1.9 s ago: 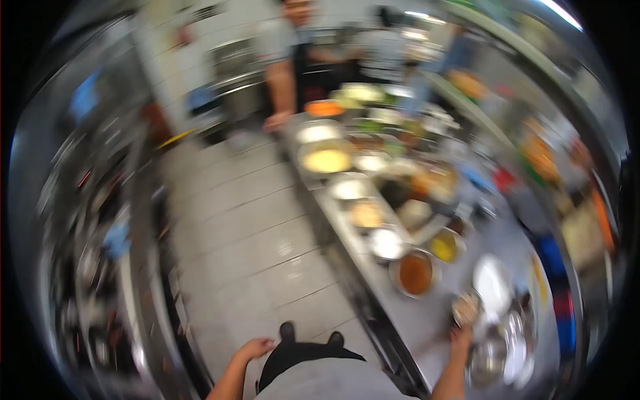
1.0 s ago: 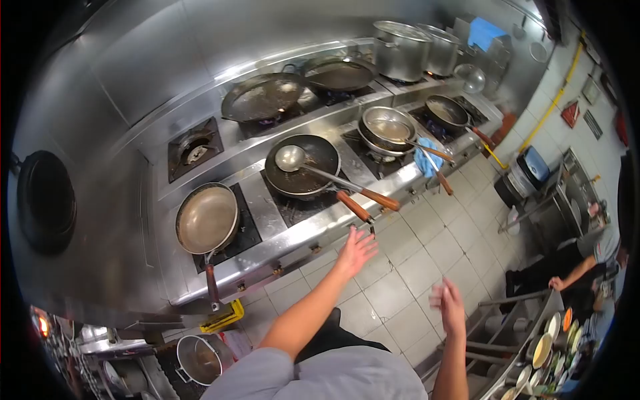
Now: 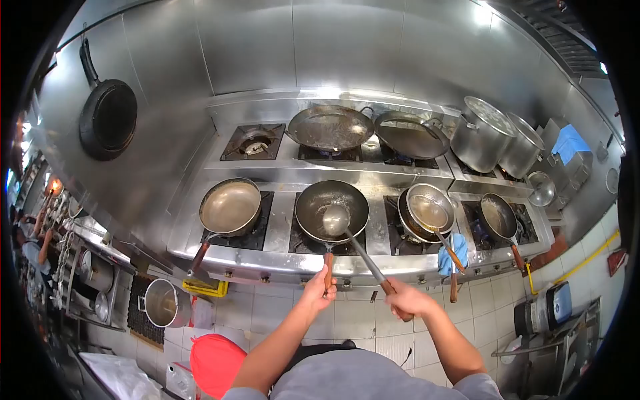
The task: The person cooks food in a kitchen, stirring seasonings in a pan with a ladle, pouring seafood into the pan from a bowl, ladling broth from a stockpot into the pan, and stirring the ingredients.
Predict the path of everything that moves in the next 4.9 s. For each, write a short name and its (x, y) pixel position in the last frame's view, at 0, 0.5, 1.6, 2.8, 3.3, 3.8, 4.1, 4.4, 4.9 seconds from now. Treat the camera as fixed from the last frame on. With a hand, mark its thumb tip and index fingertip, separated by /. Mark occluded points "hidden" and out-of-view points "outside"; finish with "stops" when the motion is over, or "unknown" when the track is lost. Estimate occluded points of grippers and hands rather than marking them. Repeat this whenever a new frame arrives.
steel ladle with wooden handle: (358, 248) (356, 229) hidden hidden hidden hidden (340, 168) (350, 230) (353, 238)
piece of shrimp: hidden hidden hidden hidden hidden hidden (318, 133) (330, 194) (309, 217)
left hand: (325, 263)/(333, 268) (319, 276)/(329, 280) unknown
right hand: (385, 297)/(385, 281) (372, 283)/(377, 260) unknown

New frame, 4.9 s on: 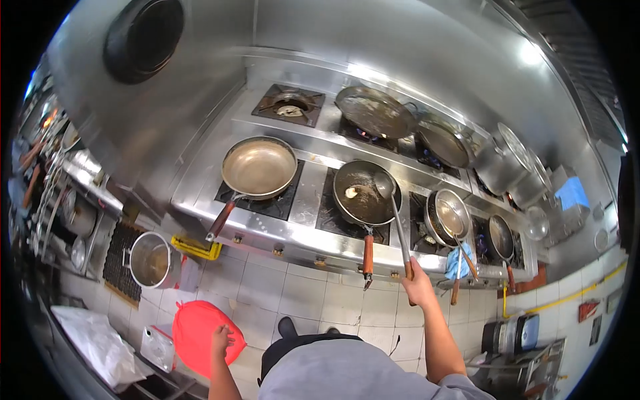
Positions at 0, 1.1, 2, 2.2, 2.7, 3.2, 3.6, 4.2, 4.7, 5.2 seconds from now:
steel ladle with wooden handle: (398, 225) (385, 222) stops
left hand: (227, 324)/(228, 324) outside outside outside outside outside outside outside unknown
right hand: (404, 277)/(414, 255) (337, 273)/(334, 274) (317, 257)/(315, 260) (317, 257)/(315, 261) (318, 257)/(315, 260) (318, 287)/(319, 286) (314, 304)/(315, 300) (326, 382)/(324, 378) outside (362, 394)/(360, 391)

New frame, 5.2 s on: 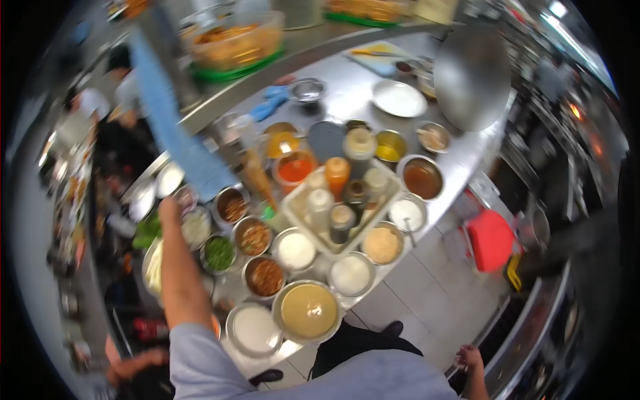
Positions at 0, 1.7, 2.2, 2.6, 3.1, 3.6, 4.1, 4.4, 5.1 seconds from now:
handful of sliced red onion: hidden hidden hidden hidden (523, 284) (525, 314) (538, 332) (546, 365) (532, 385)
right hand: (461, 346)/(460, 345) (452, 363)/(453, 362) unknown

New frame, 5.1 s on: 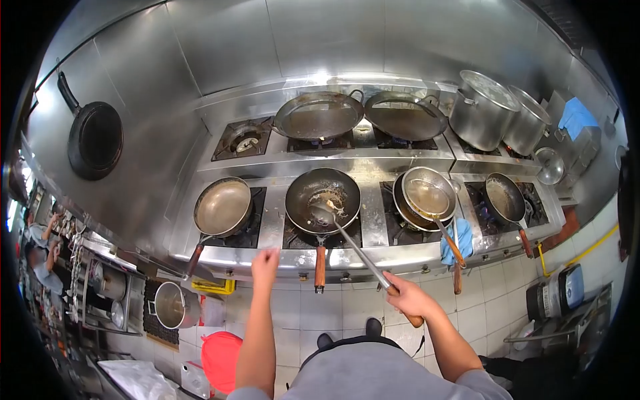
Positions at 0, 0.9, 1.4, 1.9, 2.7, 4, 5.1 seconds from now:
steel ladle with wooden handle: (358, 250) (363, 251) (357, 259) (354, 262) (353, 252) (354, 237) (348, 249)
left hand: (277, 249)/(275, 254) (299, 290)/(296, 285) (303, 275)/(300, 274) (303, 275)/(301, 274) (304, 276)/(299, 273) (275, 334)/(274, 330) (294, 279)/(295, 281)
right hand: (390, 294)/(389, 268) (371, 304)/(378, 279) (369, 321)/(375, 294) (366, 325)/(374, 297) (356, 299)/(366, 275) (356, 271)/(364, 249) (357, 288)/(359, 268)

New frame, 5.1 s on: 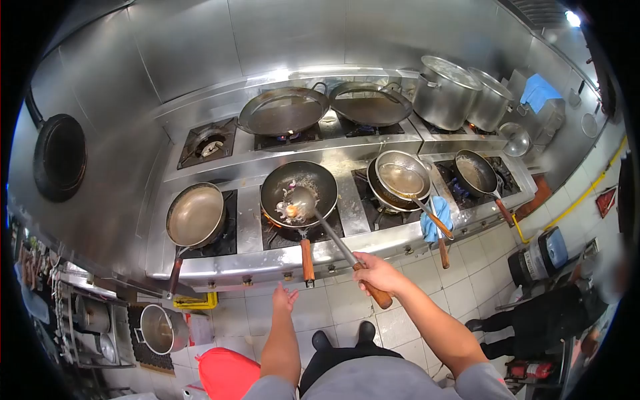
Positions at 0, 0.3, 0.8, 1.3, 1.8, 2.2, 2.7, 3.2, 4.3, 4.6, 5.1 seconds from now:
steel ladle with wooden handle: (335, 238) (318, 223) (311, 234) (334, 231) (321, 229) (325, 241) (322, 220) (341, 233) (315, 221) stops
left hand: (280, 279)/(280, 282) (279, 271)/(286, 273) (284, 275)/(288, 274) (284, 275)/(287, 274) (315, 301)/(314, 299) (274, 337)/(272, 336) (276, 356)/(274, 354) (270, 362)/(268, 361) (288, 272)/(281, 272) (289, 274)/(284, 273) (290, 273)/(287, 274)
right hand: (354, 274)/(350, 254) (334, 258)/(336, 233) (329, 267)/(326, 241) (348, 268)/(351, 243) (336, 266)/(340, 240) (347, 275)/(344, 257) (333, 252)/(336, 227) (362, 269)/(357, 246) (431, 333)/(430, 333) (435, 365)/(435, 368) (434, 350)/(436, 347)

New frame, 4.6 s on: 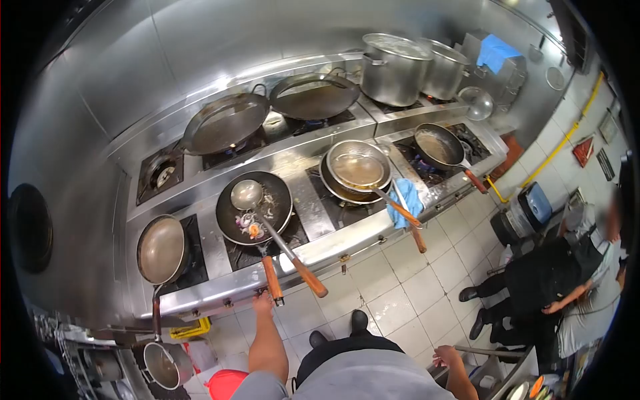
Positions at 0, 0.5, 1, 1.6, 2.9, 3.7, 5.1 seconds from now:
mesh skimmer with wooden handle: (358, 165) (358, 165) (358, 165) (358, 165) (269, 129) (288, 123) (307, 146)
left hand: (265, 288)/(261, 288) (266, 286)/(263, 288) (264, 287)/(262, 288) (262, 295)/(257, 295) (248, 384)/(248, 383) (249, 392)/(255, 398) (267, 388)/(268, 387)
right hand: (433, 349)/(434, 351) (428, 336)/(430, 330) (424, 335)/(425, 333) (401, 207)/(399, 212) (304, 212)/(307, 190) (316, 200)/(319, 180) (360, 180)/(343, 164)

